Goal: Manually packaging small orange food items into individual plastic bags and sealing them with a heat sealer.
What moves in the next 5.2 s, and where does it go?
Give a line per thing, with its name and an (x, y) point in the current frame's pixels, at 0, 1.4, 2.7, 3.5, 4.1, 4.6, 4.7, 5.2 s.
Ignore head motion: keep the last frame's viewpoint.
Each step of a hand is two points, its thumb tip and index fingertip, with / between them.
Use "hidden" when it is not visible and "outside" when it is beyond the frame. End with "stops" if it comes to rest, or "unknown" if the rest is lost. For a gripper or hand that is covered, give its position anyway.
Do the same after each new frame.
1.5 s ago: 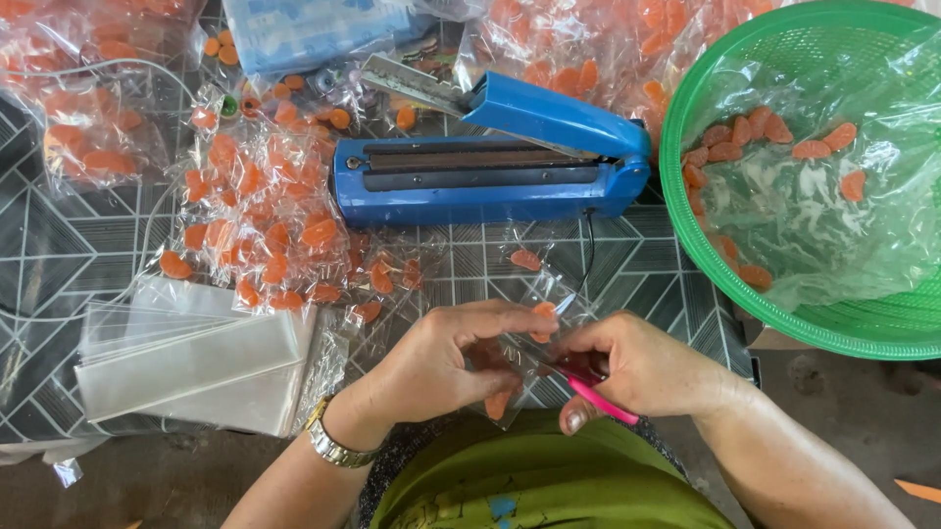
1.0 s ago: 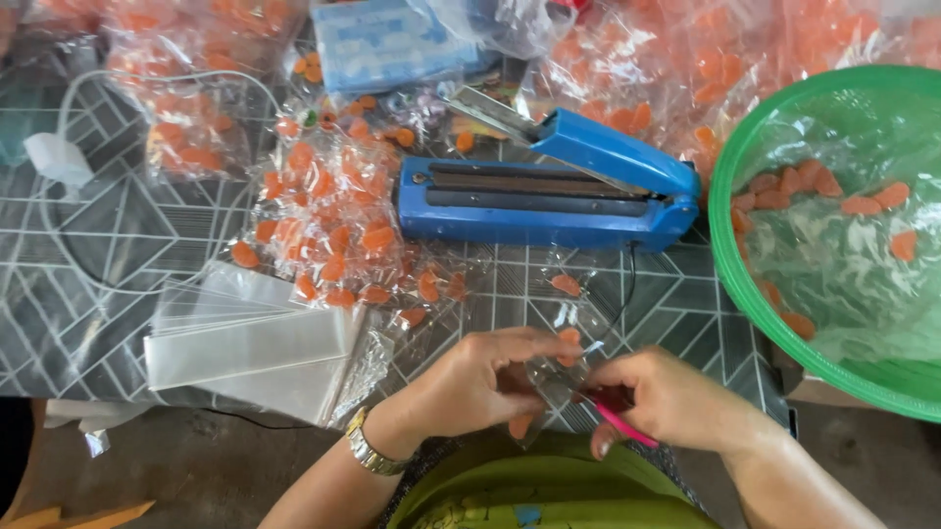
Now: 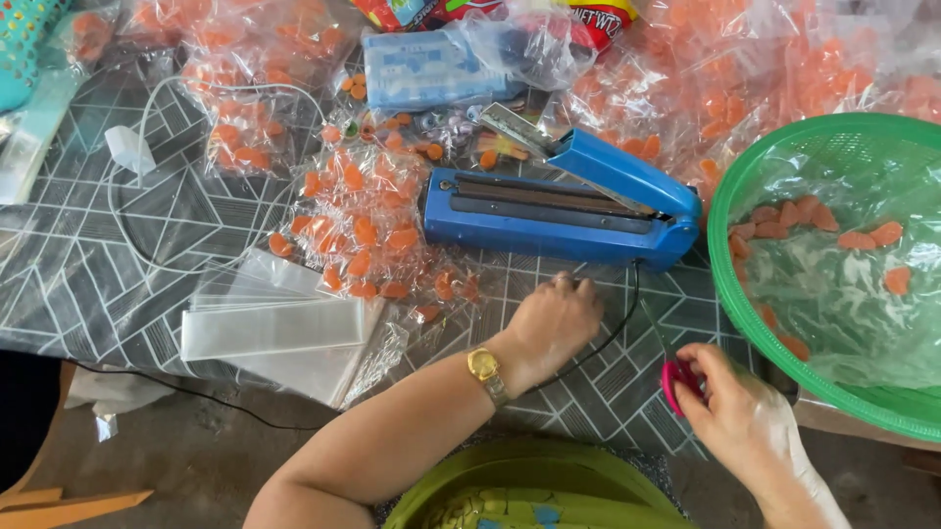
pink-handled scissors: (676, 381) (663, 355) (566, 307) (571, 310) stops
clear plastic sleeve: (273, 326) (273, 326) (277, 324) (546, 309) (605, 330) (643, 318) (641, 304) (619, 289)
orange candy slice: (897, 279) (897, 279) (897, 279) (897, 279) (897, 279) (825, 278) (806, 278) (682, 275)
left hand: (559, 329)/(573, 317) outside (351, 344)/(348, 328) (529, 316)/(534, 270) (614, 336)/(619, 335) (636, 308)/(644, 311) (635, 294)/(643, 300) (621, 281)/(627, 277)
right hand: (677, 387)/(684, 357) (657, 370)/(677, 336) (572, 319)/(567, 278) (566, 325)/(560, 300) (640, 334)/(655, 345) (879, 292)/(875, 284) (893, 279)/(888, 276) (682, 271)/(676, 257)

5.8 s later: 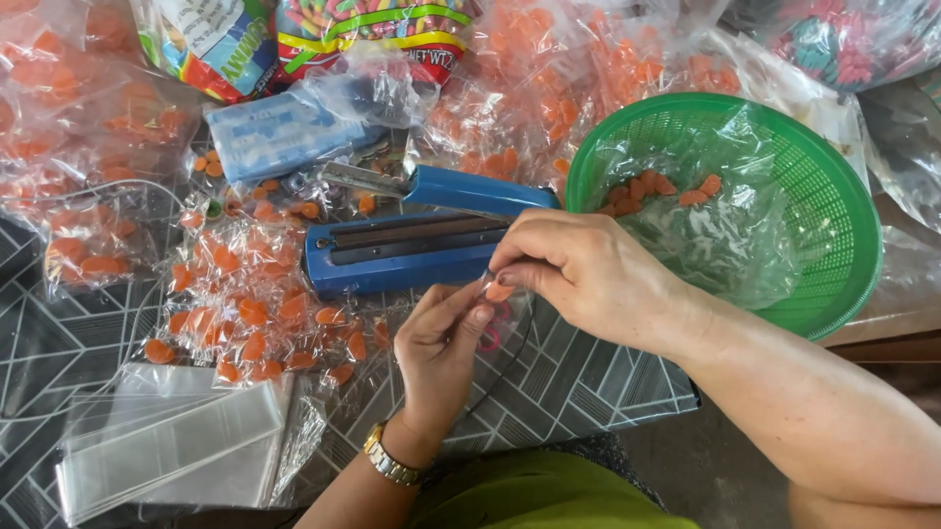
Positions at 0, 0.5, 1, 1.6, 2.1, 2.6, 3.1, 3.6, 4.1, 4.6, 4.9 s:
clear plastic sleeve: (490, 301) (475, 308) (437, 303) (438, 239) (448, 239) stops
orange candy slice: (498, 291) hidden hidden (449, 268) (456, 244) (448, 243) stops
left hand: (487, 303)/(483, 278) (497, 329)/(491, 296) (465, 358)/(468, 349) (455, 272)/(454, 280) (461, 246)/(464, 266) (448, 247)/(456, 262) (436, 244)/(453, 247) (437, 243)/(454, 248) (448, 253)/(459, 269) (435, 252)/(450, 263) (438, 251)/(452, 261)
right hand: (497, 274)/(494, 278) (497, 306)/(492, 302) (453, 255)/(441, 264) (412, 123)/(430, 97) (401, 149)/(423, 111) (390, 165)/(414, 125) (390, 166)/(414, 123) (390, 169)/(412, 123) (399, 166)/(421, 132) (393, 170)/(426, 146) (392, 173)/(427, 146)

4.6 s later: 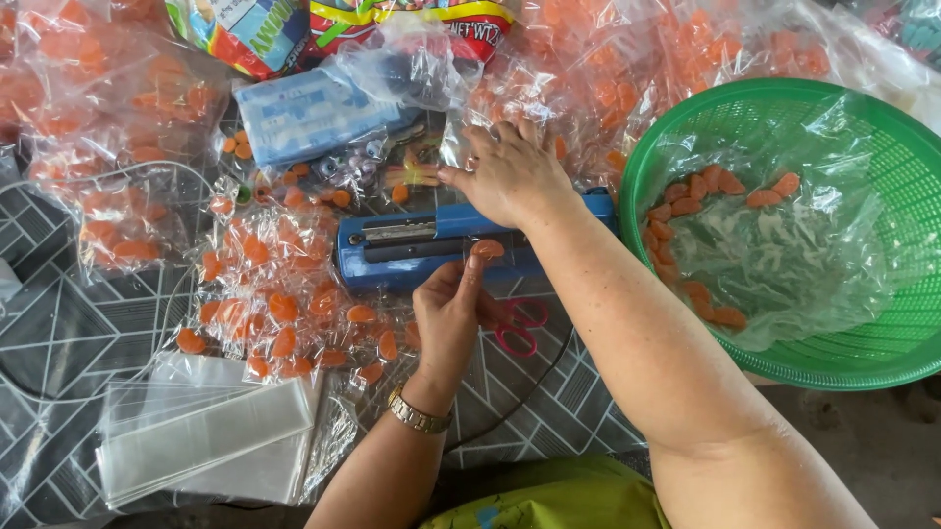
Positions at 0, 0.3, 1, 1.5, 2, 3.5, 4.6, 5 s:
orange candy slice: (488, 248) (488, 246) (487, 247) (485, 251) (487, 250) (488, 244) (495, 268) (498, 268)
left hand: (477, 257)/(490, 267) (480, 257)/(493, 265) (486, 257)/(500, 272) (479, 259)/(491, 267) (476, 256)/(494, 266) (486, 234)/(499, 258) (488, 268)/(490, 281) (488, 272)/(487, 275)
right hand: (434, 165)/(469, 136) (433, 168)/(470, 136) (446, 164)/(470, 126) (451, 149)/(480, 125) (511, 246)/(496, 225) (537, 267)/(512, 242) (512, 137)/(525, 110) (441, 157)/(467, 121)

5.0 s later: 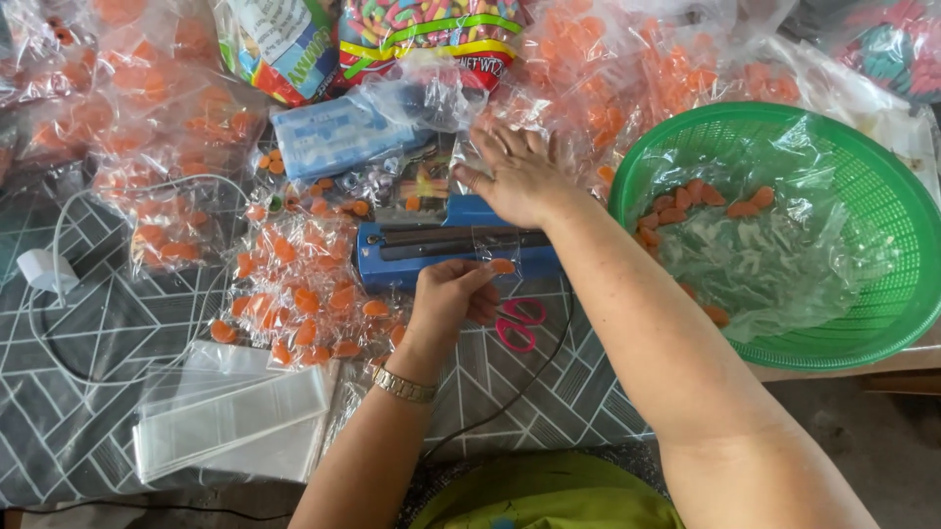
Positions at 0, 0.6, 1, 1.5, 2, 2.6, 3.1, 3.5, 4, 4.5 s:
clear plastic sleeve: (497, 248) (498, 257) (498, 257) (499, 257) (496, 255) (496, 242) (494, 237) (501, 236) (499, 249) (509, 272)
orange candy slice: (501, 266) (501, 266) (499, 264) (500, 265) (496, 263) (499, 268) (498, 263) (513, 256) (516, 373) (511, 371)
left hand: (492, 268)/(492, 273) (496, 264)/(495, 271) (503, 273)/(501, 274) (503, 273)/(504, 277) (502, 274)/(504, 278) (497, 266)/(506, 271) (499, 254)/(504, 264) (506, 253)/(509, 257) (502, 259)/(505, 249) (506, 293)/(512, 284)
right hand: (452, 165)/(474, 138) (449, 180)/(470, 154) (453, 181)/(471, 158) (453, 182)/(470, 159) (454, 182)/(471, 156) (527, 240)/(514, 225) (529, 263)/(500, 226) (538, 289)/(540, 258) (520, 385)/(517, 384) (740, 227)/(724, 214)

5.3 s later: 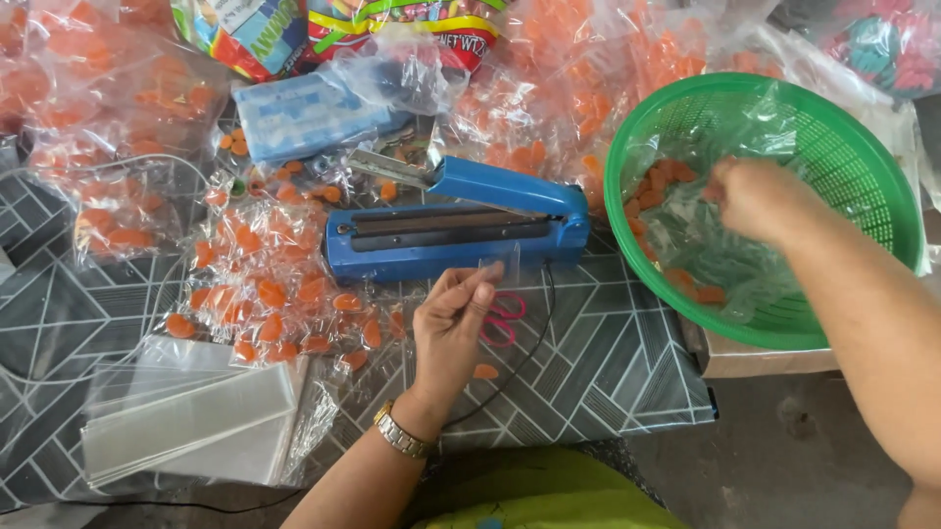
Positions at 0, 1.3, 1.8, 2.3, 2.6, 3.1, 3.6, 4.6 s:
clear plastic sleeve: (497, 269) (475, 292) (452, 301) (457, 230) (461, 230) (468, 243) stops
orange candy slice: (713, 193) hidden (470, 334) (466, 279) (465, 250) (467, 237) stops
left hand: (491, 289)/(497, 268) (498, 317)/(487, 286) (493, 347)/(486, 332) (479, 271)/(469, 279) (483, 270)/(477, 272) (473, 256)/(474, 262) (488, 267)/(481, 267) (493, 264)/(489, 267)
right hand: (734, 201)/(709, 192) (489, 275)/(485, 273) (465, 292)/(457, 240) (453, 299)/(457, 238) (482, 234)/(467, 206) (417, 144)/(445, 106) (408, 159)/(446, 138) (410, 167)/(447, 147)

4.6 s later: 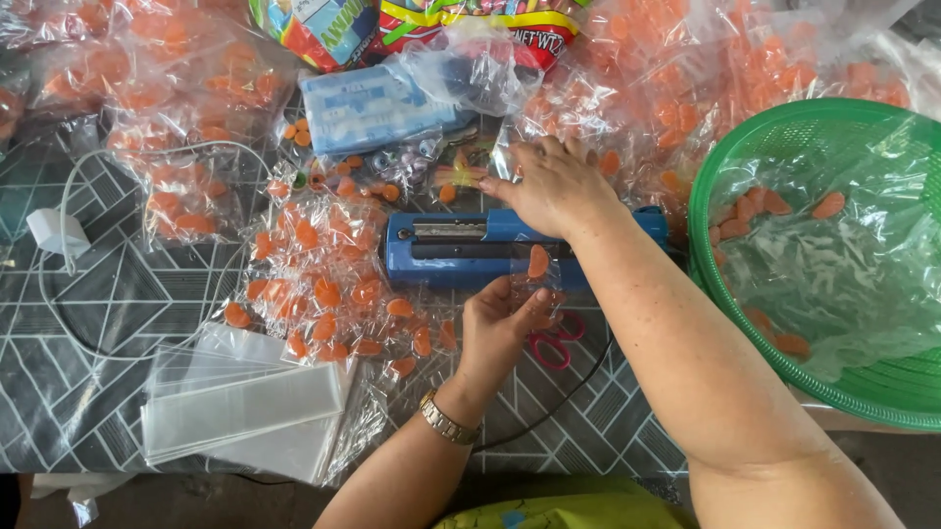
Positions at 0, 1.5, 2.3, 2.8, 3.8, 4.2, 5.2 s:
orange candy slice: (538, 262) (537, 262) (532, 271) (536, 263) (542, 307) (539, 273) (547, 271)
left hand: (560, 286)/(552, 287) (546, 291)/(542, 280) (541, 287)/(541, 276) (532, 284)/(535, 281) (557, 342)/(537, 291) (553, 307)/(530, 266) (561, 306)/(545, 270)
right hand: (479, 175)/(517, 153) (578, 208)/(563, 181) (546, 281)/(518, 232) (584, 281)/(546, 234) outside/(762, 483) (689, 251)/(730, 205) (489, 155)/(527, 145)

